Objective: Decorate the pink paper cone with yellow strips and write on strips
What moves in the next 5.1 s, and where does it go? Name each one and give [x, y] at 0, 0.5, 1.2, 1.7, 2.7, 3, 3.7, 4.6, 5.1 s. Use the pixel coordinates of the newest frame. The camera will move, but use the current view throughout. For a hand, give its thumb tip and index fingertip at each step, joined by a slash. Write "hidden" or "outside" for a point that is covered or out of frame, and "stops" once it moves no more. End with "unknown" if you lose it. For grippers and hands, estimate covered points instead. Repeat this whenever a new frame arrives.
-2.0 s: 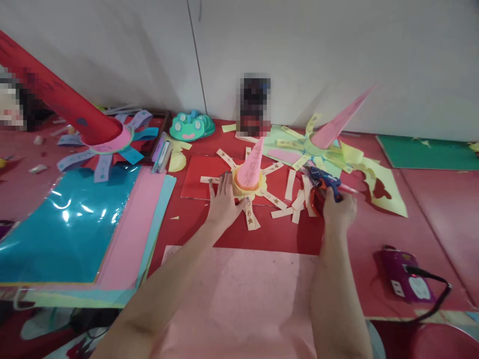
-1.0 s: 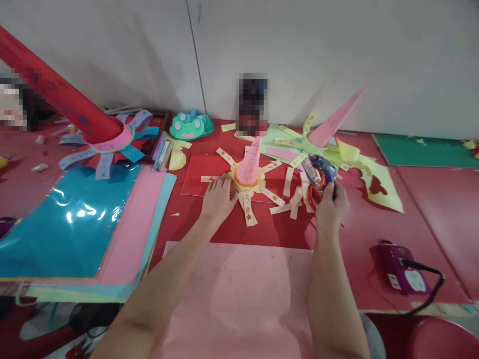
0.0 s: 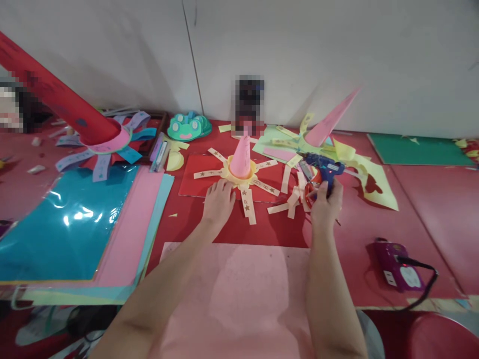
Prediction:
blue hot glue gun: [326, 168] [292, 177] [279, 183] [277, 183] [273, 182] [273, 182] [273, 183] [277, 182] [287, 180]
left hand: [232, 192]/[233, 189] [231, 192]/[236, 189] [233, 171]/[232, 174] [242, 180]/[240, 184] stops
right hand: [325, 182]/[324, 177] [292, 186]/[296, 178] [276, 191]/[283, 186] [269, 196]/[284, 187] [270, 198]/[279, 189] [272, 197]/[279, 188] [272, 198]/[278, 189] [273, 196]/[284, 188] [278, 194]/[293, 186]

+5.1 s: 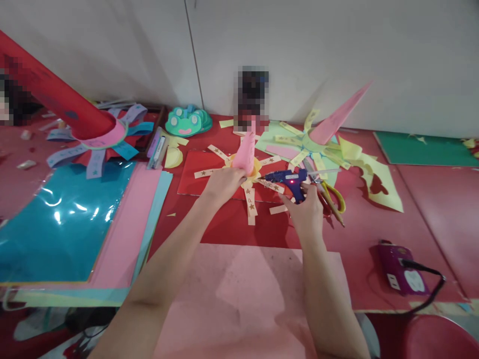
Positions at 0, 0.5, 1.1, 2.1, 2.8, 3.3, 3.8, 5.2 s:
blue hot glue gun: [290, 179] [295, 179] [296, 179] [305, 176] stops
left hand: [244, 179]/[242, 182] [244, 177]/[241, 181] [244, 177]/[242, 180] [241, 158]/[234, 141] [245, 169]/[239, 142] [246, 168]/[241, 146] [251, 172]/[248, 176] [253, 181]/[248, 179]
right hand: [281, 194]/[297, 186] [286, 193]/[302, 184] [285, 194]/[301, 184] [304, 184]/[305, 185] [305, 183]/[305, 190] stops

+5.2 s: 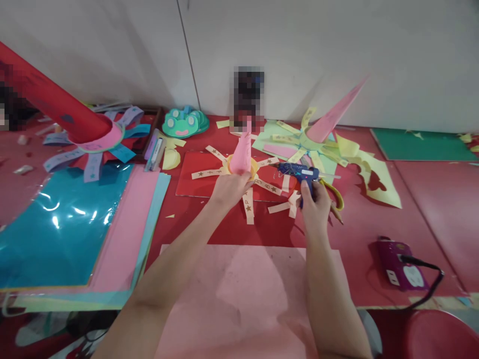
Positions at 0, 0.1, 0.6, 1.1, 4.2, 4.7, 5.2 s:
blue hot glue gun: [304, 174] [304, 174] [306, 173] [307, 172] [314, 171] stops
pink paper cone with yellow star strips: [242, 160] [241, 160] [243, 159] [241, 157] [233, 155] [230, 153] [238, 158]
yellow paper ring: [243, 172] [243, 172] [245, 172] [244, 172] [234, 170] [234, 168] [237, 173]
left hand: [251, 181]/[246, 179] [248, 180]/[246, 180] [247, 160]/[239, 160] [246, 166]/[235, 145] [236, 159]/[229, 137] [235, 158]/[224, 134] [238, 168]/[234, 135]
right hand: [304, 181]/[304, 189] [305, 181]/[304, 188] [307, 180]/[307, 188] [307, 180]/[308, 187] [315, 179]/[313, 183] unknown

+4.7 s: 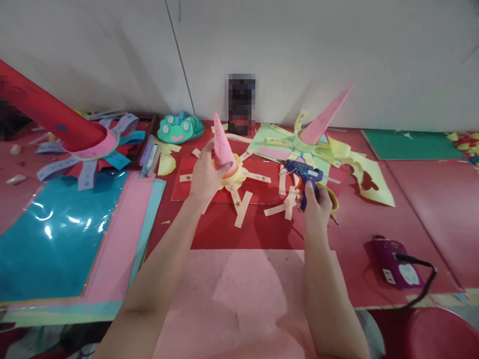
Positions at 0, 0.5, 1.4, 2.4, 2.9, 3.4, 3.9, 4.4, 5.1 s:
blue hot glue gun: [307, 174] [307, 174] [286, 179] [287, 180] [286, 179] [287, 179] [283, 180] stops
pink paper cone with yellow star strips: [225, 158] [233, 162] [233, 164] [235, 160] [236, 162] stops
yellow paper ring: [229, 173] [232, 177] [233, 178] [235, 175] [236, 176] [235, 176] [233, 177] [236, 178] [238, 177]
left hand: [229, 162]/[218, 140] [233, 172]/[228, 140] [214, 163]/[219, 150] [235, 169]/[231, 146] [237, 173]/[235, 150] [234, 174]/[237, 150] [224, 156]/[223, 145] [235, 176]/[233, 180] [238, 179]/[238, 183]

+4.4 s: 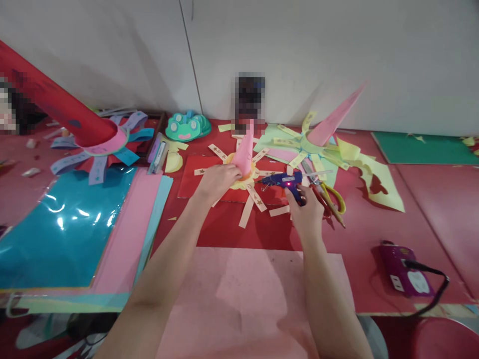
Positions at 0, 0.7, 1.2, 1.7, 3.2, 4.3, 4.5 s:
blue hot glue gun: [288, 182] [289, 181] [289, 181] [290, 181] [297, 180] [317, 181] [324, 189]
left hand: [241, 175]/[239, 179] [245, 178]/[244, 182] [244, 165]/[236, 148] [247, 175]/[246, 151] [223, 170]/[237, 165] [230, 165]/[232, 168] [227, 162]/[231, 168]
right hand: [288, 191]/[294, 186] [288, 190]/[294, 186] [289, 190]/[294, 186] [290, 190]/[295, 186] [297, 188]/[300, 187] [312, 188]/[309, 187] [267, 192]/[265, 186]

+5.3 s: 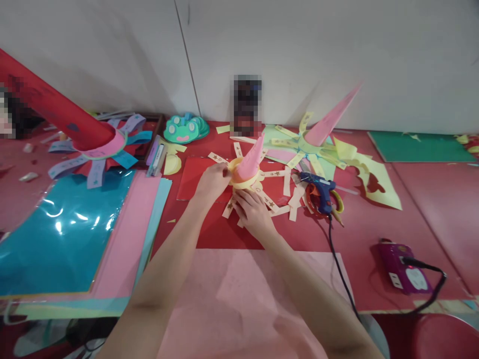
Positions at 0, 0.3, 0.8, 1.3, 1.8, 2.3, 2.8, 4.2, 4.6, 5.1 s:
pink paper cone with yellow star strips: [249, 168] [248, 168] [249, 166] [248, 166] [247, 166] [247, 166] [248, 166] [250, 172] [249, 174] [246, 178]
yellow paper ring: [244, 177] [244, 176] [245, 176] [243, 175] [243, 174] [244, 175] [244, 175] [248, 180] [248, 178] [242, 187]
left hand: [226, 173]/[228, 177] [227, 171]/[230, 174] [230, 169]/[231, 168] [231, 168]/[232, 167] [232, 166]/[232, 166] [232, 166]/[231, 166] [232, 168]/[230, 166] [235, 162]/[232, 171] [234, 154]/[229, 163] [230, 168]/[225, 176]

